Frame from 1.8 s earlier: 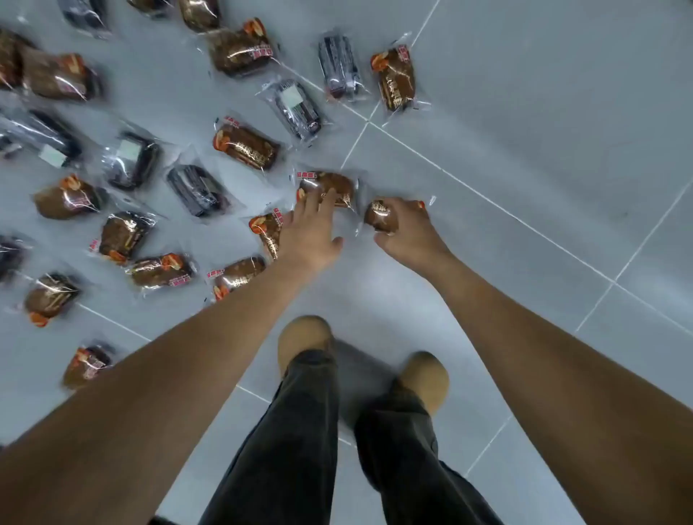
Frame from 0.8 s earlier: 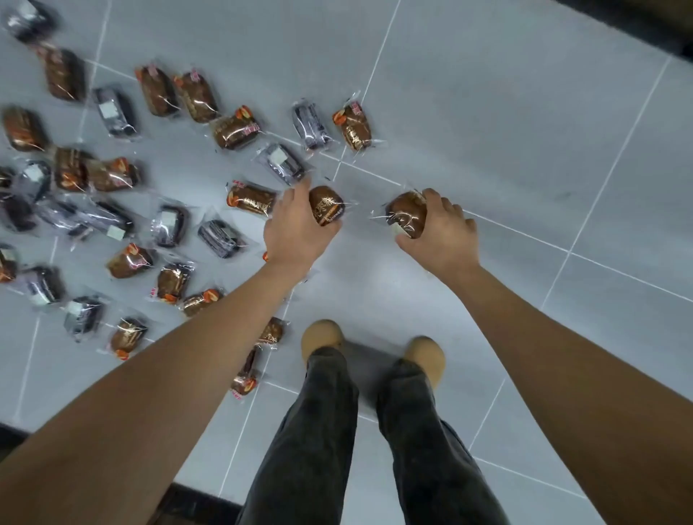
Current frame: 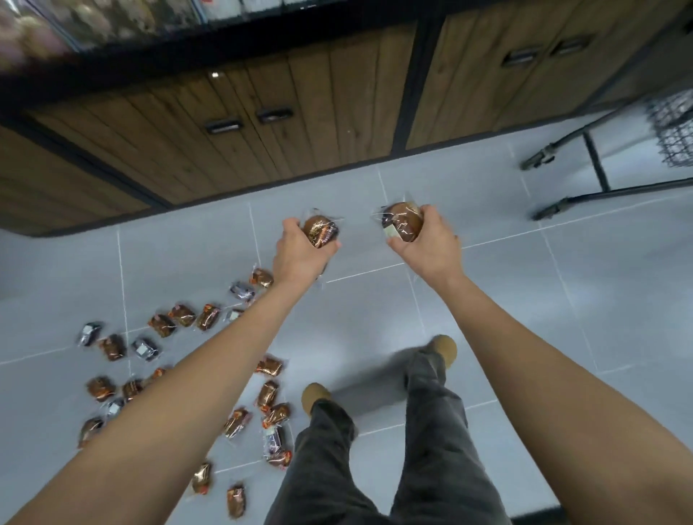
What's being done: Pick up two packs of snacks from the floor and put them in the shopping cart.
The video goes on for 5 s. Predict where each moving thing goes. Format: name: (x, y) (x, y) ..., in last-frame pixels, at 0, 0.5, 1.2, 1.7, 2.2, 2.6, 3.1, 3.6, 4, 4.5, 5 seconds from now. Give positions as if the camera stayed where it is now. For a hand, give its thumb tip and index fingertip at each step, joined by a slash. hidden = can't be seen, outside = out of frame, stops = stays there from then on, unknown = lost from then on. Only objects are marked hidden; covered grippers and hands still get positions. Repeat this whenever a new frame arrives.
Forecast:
brown snack pack: (319, 229) (583, 125) outside outside outside outside outside outside outside hidden hidden
brown snack pack: (403, 221) (682, 142) outside outside outside outside outside outside outside hidden hidden
left hand: (340, 240)/(302, 225) (602, 138)/(563, 116) outside outside outside outside outside outside outside outside/(675, 156) (580, 343)/(535, 373)
right hand: (388, 234)/(414, 216) (654, 153)/(674, 147) outside outside outside outside outside outside outside outside (567, 289)/(537, 285)

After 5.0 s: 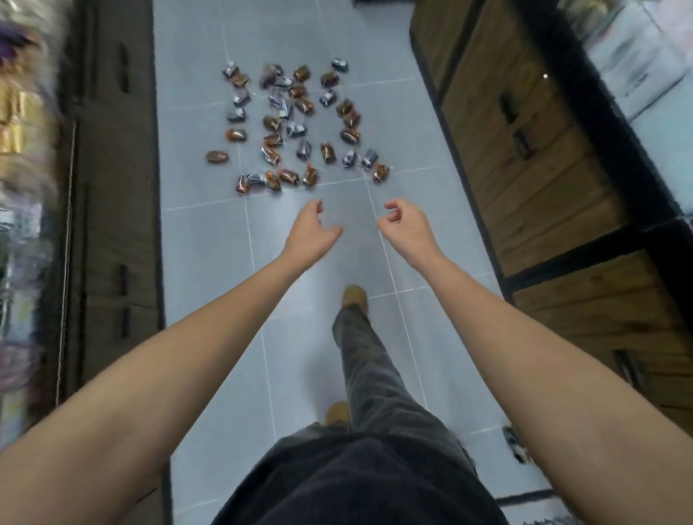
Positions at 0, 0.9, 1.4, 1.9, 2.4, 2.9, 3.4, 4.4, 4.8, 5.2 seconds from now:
purple snack pack with label: (256, 180) (256, 180) (256, 180) (256, 180) (255, 179) (244, 144) (240, 73) (392, 191) (467, 381) outside
brown snack pack: (272, 181) (272, 181) (272, 181) (272, 181) (269, 178) (263, 141) (267, 75) (411, 235) (492, 468) outside
left hand: (340, 223)/(319, 200) (230, 100)/(217, 95) (232, 132)/(227, 125) (255, 181)/(251, 166) (254, 185)/(250, 176) (245, 148)/(238, 144) (244, 83)/(235, 77) (384, 209)/(390, 190) (451, 392)/(467, 363) outside
right hand: (380, 219)/(382, 208) (256, 80)/(256, 80) (243, 123)/(248, 124) (260, 178)/(273, 177) (264, 183)/(276, 182) (257, 148)/(271, 147) (261, 88)/(279, 87) (392, 242)/(422, 257) (460, 445)/(492, 478) outside

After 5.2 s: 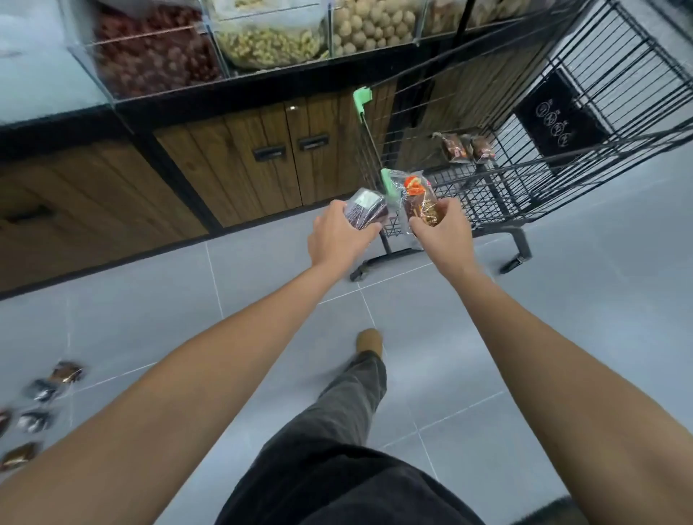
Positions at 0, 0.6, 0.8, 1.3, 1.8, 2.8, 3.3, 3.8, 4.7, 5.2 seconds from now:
purple snack pack with label: (366, 208) (465, 108) (469, 102) (461, 124) (436, 137) (463, 100) hidden hidden hidden hidden
brown snack pack: (419, 199) (513, 105) (516, 100) (494, 109) (473, 123) (491, 91) hidden hidden hidden hidden
left hand: (379, 222)/(354, 215) (473, 123)/(450, 121) (474, 117)/(454, 118) (472, 126)/(457, 145) (445, 144)/(427, 155) (385, 114)/(363, 116) (249, 265)/(223, 281) (78, 416)/(51, 428) outside outside
right hand: (412, 219)/(430, 207) (502, 127)/(517, 122) (505, 121)/(517, 120) (485, 126)/(495, 129) (466, 139)/(478, 138) (399, 119)/(390, 112) (255, 227)/(240, 221) (94, 352)/(79, 346) outside outside

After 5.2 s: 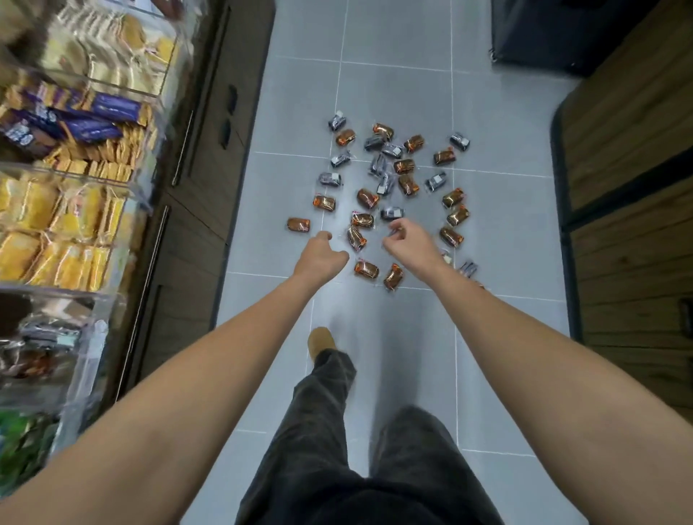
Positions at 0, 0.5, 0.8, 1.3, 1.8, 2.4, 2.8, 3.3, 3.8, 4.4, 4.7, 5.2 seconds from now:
brown snack pack: (316, 267) (316, 267) (316, 267) (316, 267) (319, 266) (327, 256) (354, 214) (413, 185) (531, 330) outside outside outside
brown snack pack: (366, 270) (366, 270) (366, 270) (366, 270) (363, 267) (364, 253) (393, 215) (459, 221) (582, 417) outside outside outside
left hand: (341, 253)/(327, 233) (330, 218)/(316, 206) (339, 244)/(325, 234) (330, 260)/(313, 247) (320, 268)/(315, 253) (332, 259)/(322, 240) (363, 223)/(346, 205) (421, 201)/(414, 173) (524, 355)/(537, 312) outside outside outside
right hand: (385, 243)/(385, 228) (365, 210)/(366, 204) (363, 234)/(370, 227) (356, 260)/(365, 250) (362, 271)/(367, 258) (359, 258)/(370, 249) (384, 222)/(402, 217) (441, 228)/(467, 228) (548, 405)/(580, 409) outside outside outside

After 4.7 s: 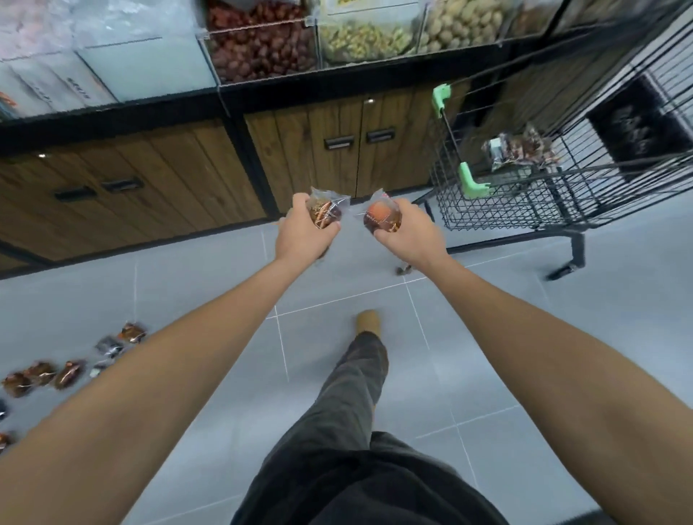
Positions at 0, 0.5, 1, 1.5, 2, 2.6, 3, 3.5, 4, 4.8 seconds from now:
brown snack pack: (324, 212) (461, 122) (525, 99) (537, 141) (544, 167) (542, 172) (549, 168) (549, 168) hidden hidden
brown snack pack: (382, 215) (513, 130) (570, 106) (585, 133) (577, 157) (572, 159) (588, 146) (619, 121) hidden hidden
left hand: (339, 222)/(313, 203) (473, 132)/(450, 115) (535, 104)/(507, 100) (548, 138)/(523, 143) (560, 165)/(531, 168) (547, 169)/(521, 171) (553, 143)/(528, 135) (489, 128)/(467, 119) (350, 269)/(317, 270) (8, 505)/outside
right hand: (375, 231)/(387, 214) (492, 153)/(502, 144) (549, 127)/(558, 122) (571, 148)/(580, 146) (563, 169)/(576, 168) (558, 171)/(565, 174) (566, 142)/(564, 133) (502, 122)/(494, 110) (362, 224)/(344, 211) (19, 428)/(3, 430)

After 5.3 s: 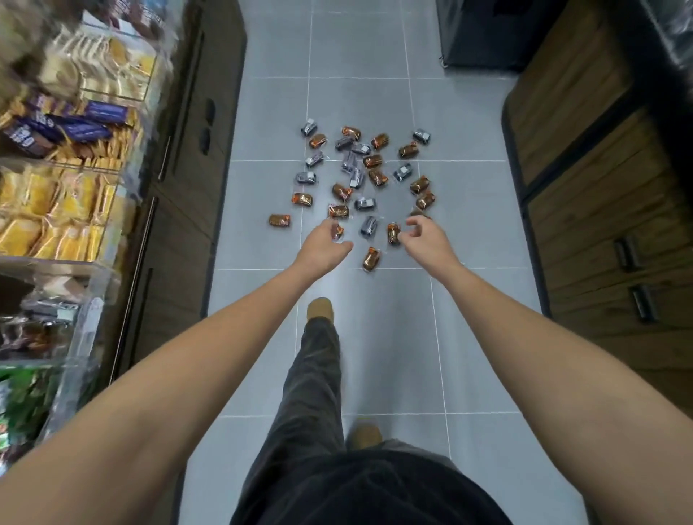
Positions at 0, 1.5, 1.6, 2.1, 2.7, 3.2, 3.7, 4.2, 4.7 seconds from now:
purple snack pack: (369, 226) (369, 226) (369, 226) (373, 224) (367, 205) (388, 165) (439, 201) (537, 419) outside
brown snack pack: (371, 259) (371, 259) (371, 259) (372, 256) (389, 233) (416, 194) (471, 257) outside outside
left hand: (350, 240)/(337, 224) (378, 218)/(365, 211) (379, 224)/(365, 216) (377, 227)/(367, 221) (373, 207)/(361, 201) (392, 170)/(380, 161) (435, 211)/(432, 189) (524, 440)/(528, 400) outside
right hand: (401, 234)/(401, 222) (374, 232)/(384, 235) (372, 241)/(384, 245) (365, 254)/(380, 257) (379, 230)/(398, 234) (403, 190)/(426, 199) (457, 245)/(480, 264) (529, 512)/outside outside

